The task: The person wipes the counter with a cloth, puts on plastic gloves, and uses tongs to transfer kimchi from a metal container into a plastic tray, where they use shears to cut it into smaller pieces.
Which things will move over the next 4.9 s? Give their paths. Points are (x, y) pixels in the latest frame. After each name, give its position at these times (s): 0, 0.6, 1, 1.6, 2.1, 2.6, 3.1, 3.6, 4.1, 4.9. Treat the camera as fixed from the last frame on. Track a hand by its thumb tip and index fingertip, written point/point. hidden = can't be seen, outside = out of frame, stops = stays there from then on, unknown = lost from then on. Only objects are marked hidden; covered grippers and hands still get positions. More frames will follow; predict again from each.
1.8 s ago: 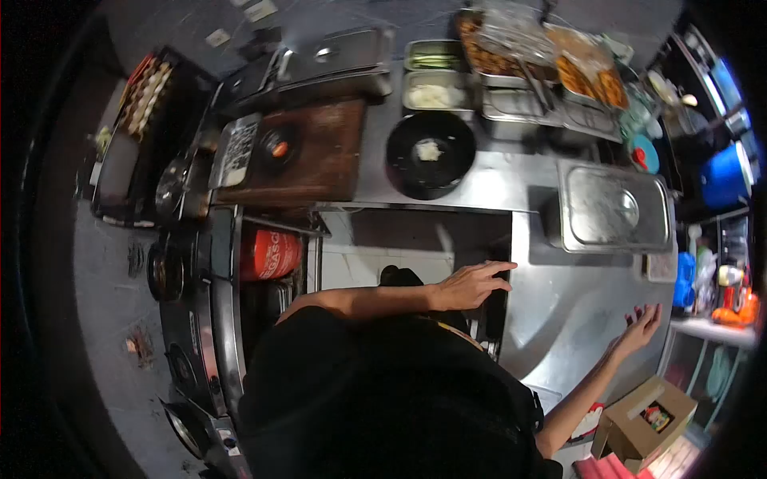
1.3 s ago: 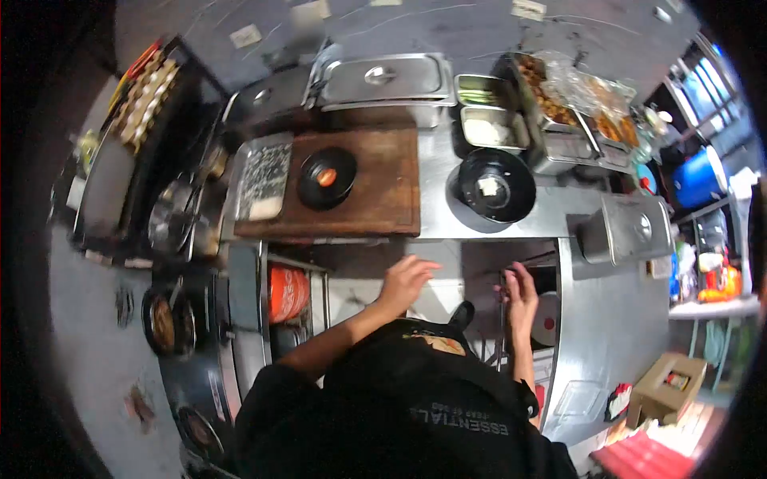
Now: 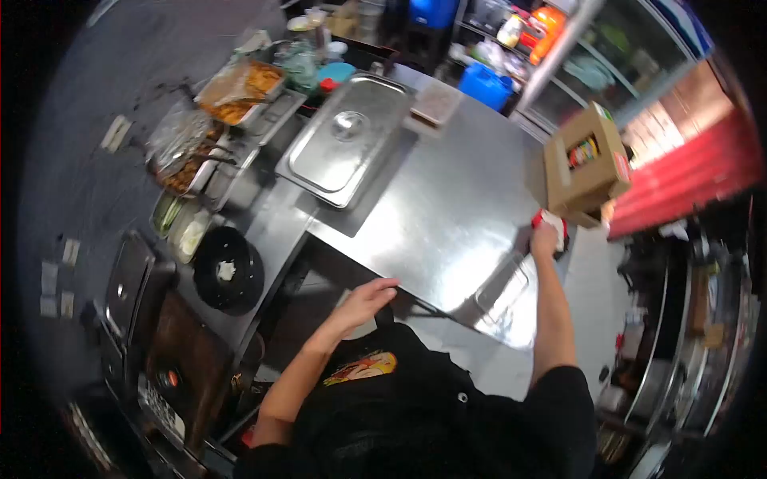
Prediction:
red, white and black cloth: (550, 230) (472, 233) (451, 214) (420, 233) stops
left hand: (394, 290)/(400, 281) (452, 199)/(450, 205) (370, 139)/(367, 134) (201, 109)/(204, 103) (164, 109)/(168, 104) (196, 80)/(200, 77) (255, 42)/(254, 45) (256, 40)/(255, 43) (251, 37)/(248, 35) (240, 34)/(240, 33)
right hand: (538, 224)/(539, 228) (485, 211)/(473, 216) (439, 214)/(449, 205) (322, 128)/(324, 118) (282, 104)/(280, 96) (292, 74)/(290, 69) (314, 32)/(312, 28) (295, 24)/(295, 23) (270, 34)/(266, 35) (255, 53)/(248, 51)

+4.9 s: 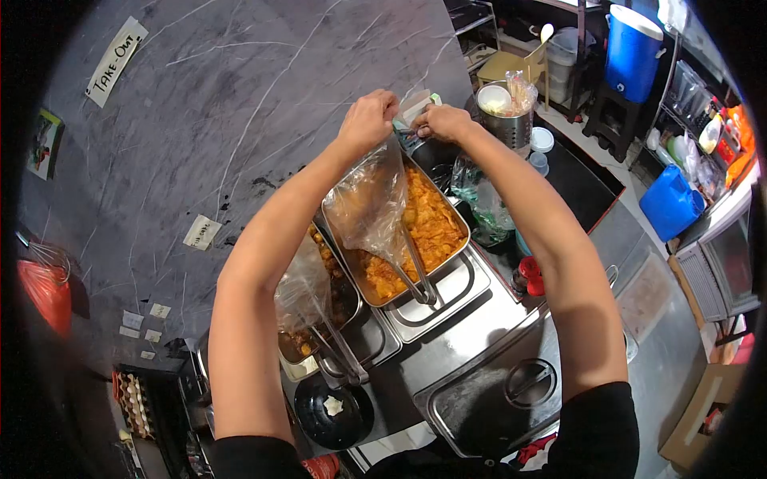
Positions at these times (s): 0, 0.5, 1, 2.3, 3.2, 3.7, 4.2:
clear plastic glove: hidden hidden (365, 58) hidden hidden hidden (380, 127)
left hand: (392, 107)/(393, 101) (395, 87)/(397, 89) outside (412, 114)/(414, 106) (363, 47)/(365, 38) (385, 87)/(392, 79) (400, 72)/(400, 69)
right hand: (420, 133)/(410, 125) (417, 135)/(417, 123) (424, 119)/(412, 116) (436, 123)/(426, 113) (425, 138)/(433, 128) (434, 117)/(435, 116) (430, 119)/(430, 118)

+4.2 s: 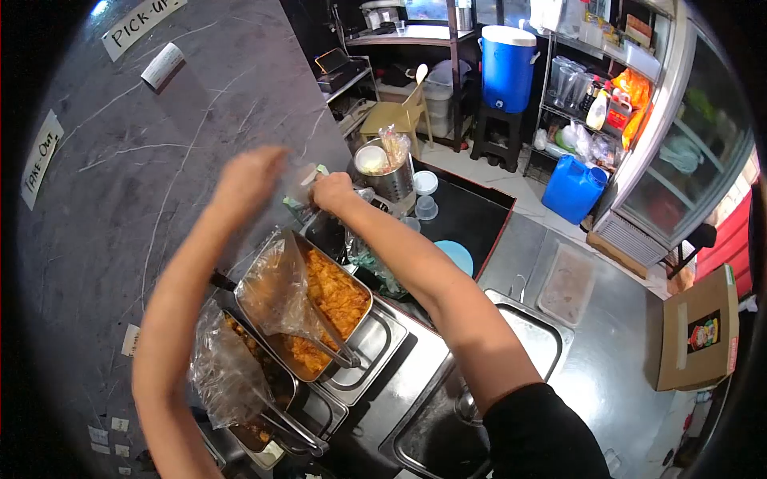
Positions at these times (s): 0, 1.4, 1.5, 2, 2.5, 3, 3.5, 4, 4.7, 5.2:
clear plastic glove: hidden (385, 171) (434, 169) hidden hidden hidden hidden (745, 308) (741, 213) (725, 179)
clear plastic glove: (270, 216) (132, 259) (97, 345) hidden hidden hidden hidden hidden (740, 217) (728, 178)
left hand: (279, 159)/(278, 156) (87, 62)/(112, 62) unknown
right hand: (316, 193)/(317, 191) (364, 99)/(386, 120) (433, 75)/(440, 113) unknown

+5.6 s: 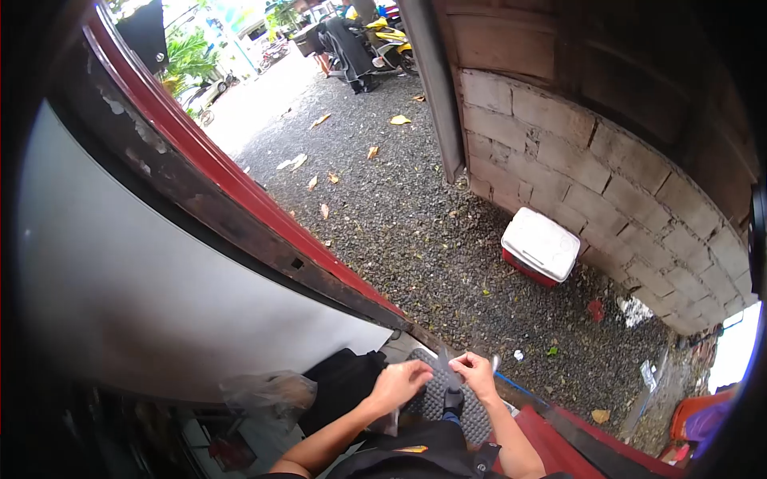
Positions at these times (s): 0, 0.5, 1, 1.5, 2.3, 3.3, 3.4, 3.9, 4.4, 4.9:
clear plastic glove: (446, 371) (452, 365) (445, 371) (451, 322) (469, 328) hidden hidden hidden hidden hidden
clear plastic glove: (386, 422) (421, 416) (406, 390) (390, 361) (430, 377) (406, 385) (400, 379) (432, 407) (410, 384) (388, 359)
left hand: (429, 373)/(427, 366) (432, 359)/(433, 364) (424, 339)/(427, 345) (428, 333)/(437, 309) (487, 371)/(503, 351) (461, 378)/(481, 361) (460, 373)/(478, 355) (439, 343)/(413, 321) (438, 363)/(424, 350) (436, 366)/(441, 354)
right hand: (449, 362)/(452, 364) (431, 373)/(439, 371) (463, 350)/(468, 349) (462, 342)/(464, 338) (507, 328)/(487, 312) (455, 311)/(439, 295) (435, 325)/(426, 287) (479, 272)/(444, 245) (495, 257)/(496, 240) (470, 258)/(468, 241)

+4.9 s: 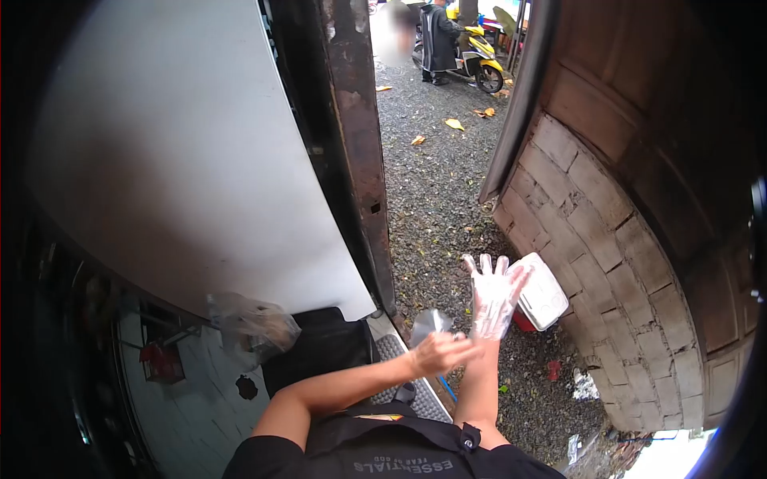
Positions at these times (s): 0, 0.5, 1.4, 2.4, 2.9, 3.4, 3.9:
clear plastic glove: (429, 329) (279, 386) (145, 406) (115, 404) (110, 432) (100, 414) (82, 380)
left hand: (467, 350)/(484, 339) (379, 364)/(380, 354) (131, 408)/(136, 405) (113, 419)/(114, 417) (104, 441)/(105, 437) (98, 421)/(100, 425) (82, 378)/(83, 383)
right hand: (533, 270)/(524, 257) (489, 257)/(487, 235) (140, 394)/(146, 393) (114, 382)/(123, 387) (109, 418)/(112, 418) (93, 383)/(95, 381) (79, 375)/(82, 376)

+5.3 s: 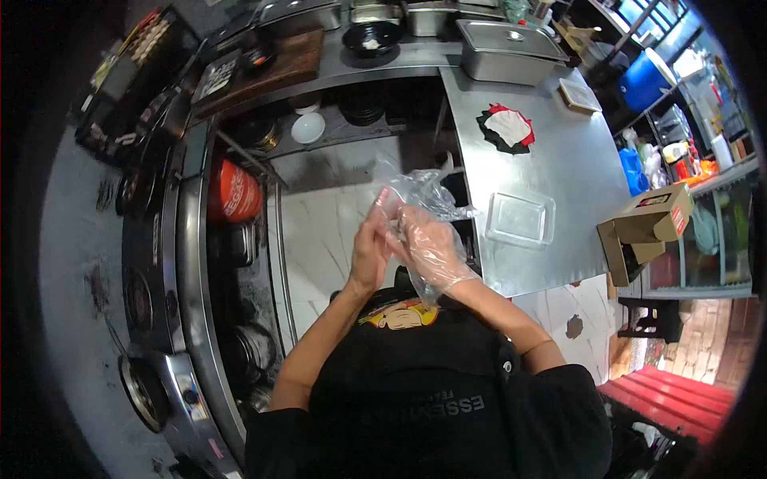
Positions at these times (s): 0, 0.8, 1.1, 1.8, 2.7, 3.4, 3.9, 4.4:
white-handled kitchen shears: hidden hidden hidden hidden (95, 148) (126, 137) (94, 126) (336, 56)
left hand: (377, 212)/(389, 191) (356, 54)/(373, 51) (342, 52)/(350, 67) (262, 54)/(223, 65) (156, 105)/(161, 98) (126, 131)/(127, 142) (93, 126)/(89, 122) (343, 60)/(359, 56)
right hand: (390, 232)/(399, 214) (346, 92)/(354, 92) (326, 75)/(335, 79) (278, 120)/(289, 110) (146, 140)/(139, 136) (159, 144)/(155, 141) (179, 115)/(183, 103) (329, 72)/(345, 65)

